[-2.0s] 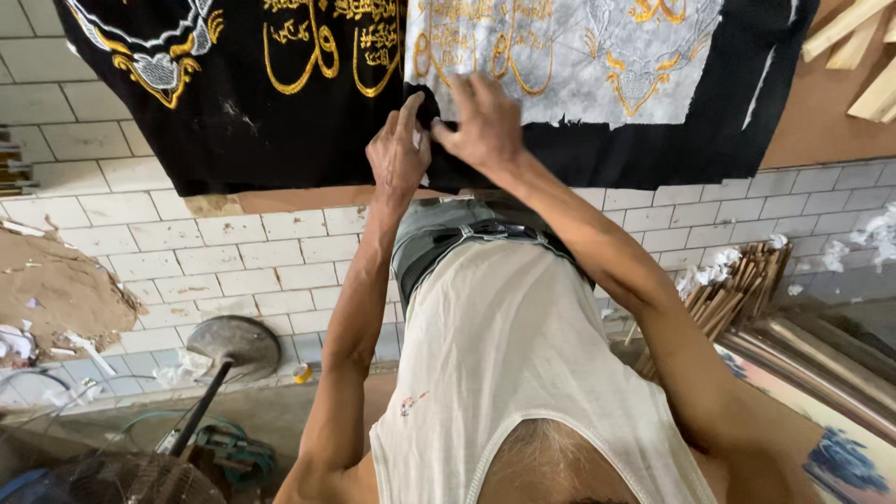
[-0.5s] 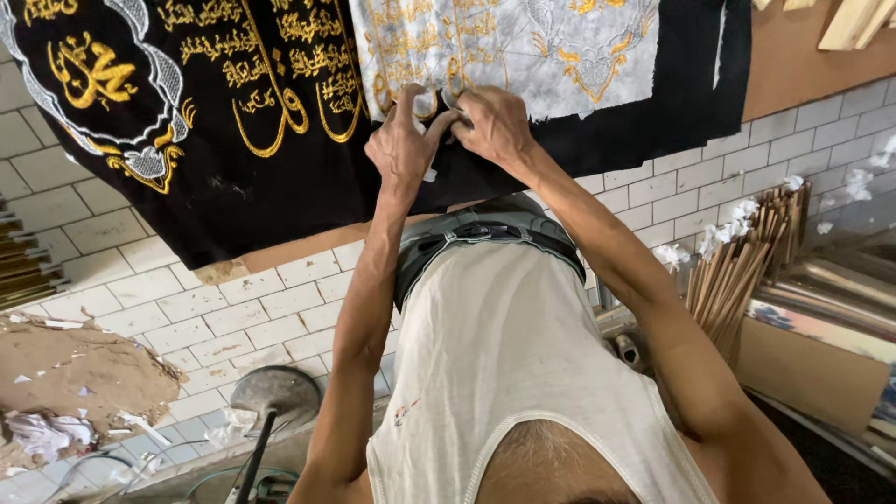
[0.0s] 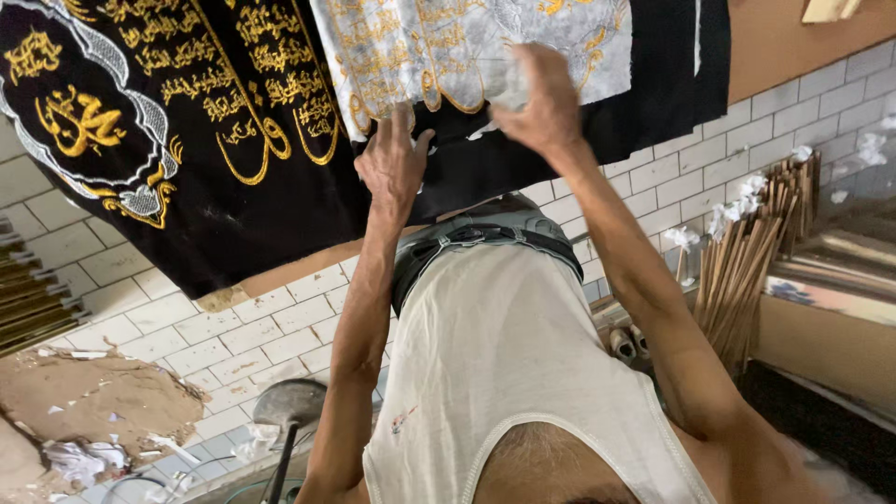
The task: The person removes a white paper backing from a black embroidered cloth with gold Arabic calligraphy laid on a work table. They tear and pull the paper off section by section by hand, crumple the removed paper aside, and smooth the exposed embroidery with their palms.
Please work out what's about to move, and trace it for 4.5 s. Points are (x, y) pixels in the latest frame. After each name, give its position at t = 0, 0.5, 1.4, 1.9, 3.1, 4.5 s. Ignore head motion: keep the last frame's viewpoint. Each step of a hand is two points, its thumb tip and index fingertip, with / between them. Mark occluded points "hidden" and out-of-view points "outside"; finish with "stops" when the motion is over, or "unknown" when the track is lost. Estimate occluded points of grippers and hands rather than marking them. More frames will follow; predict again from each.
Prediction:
white paper backing: (510, 81) (493, 42) (521, 31) (559, 68) (644, 76) (544, 60)
left hand: (435, 133)/(408, 105) (454, 139)/(436, 95) (474, 118)/(450, 40) (469, 57)/(463, 14) (525, 105)/(529, 71) (558, 72)/(544, 37)
right hand: (503, 99)/(517, 51) (517, 64)/(516, 45) outside/(521, 6) (552, 42)/(564, 47) (668, 73)/(667, 56) (566, 55)/(549, 55)

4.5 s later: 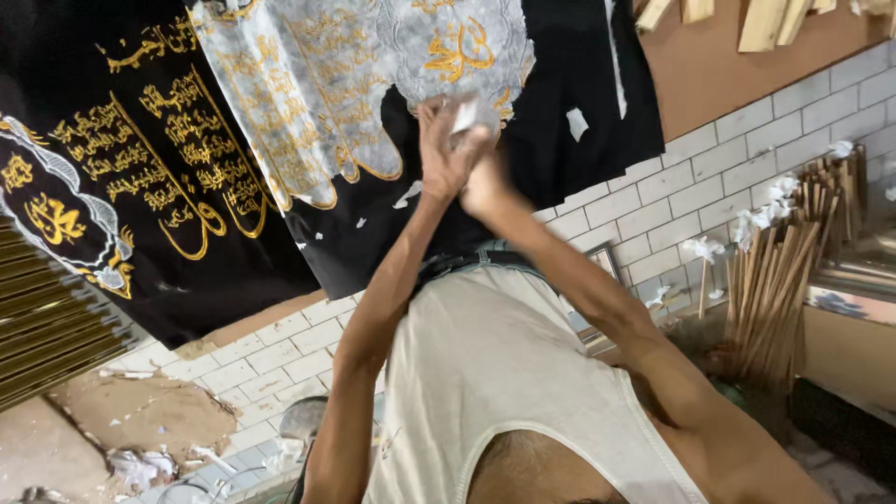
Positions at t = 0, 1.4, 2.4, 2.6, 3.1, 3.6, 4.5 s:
white paper backing: (468, 118) outside outside outside outside outside outside
left hand: (476, 131)/(458, 100) (280, 55)/(235, 7) outside (249, 10)/outside (249, 8)/outside (241, 6)/outside (294, 46)/outside
right hand: (493, 108)/(481, 107) outside outside outside outside outside (345, 7)/(363, 4)

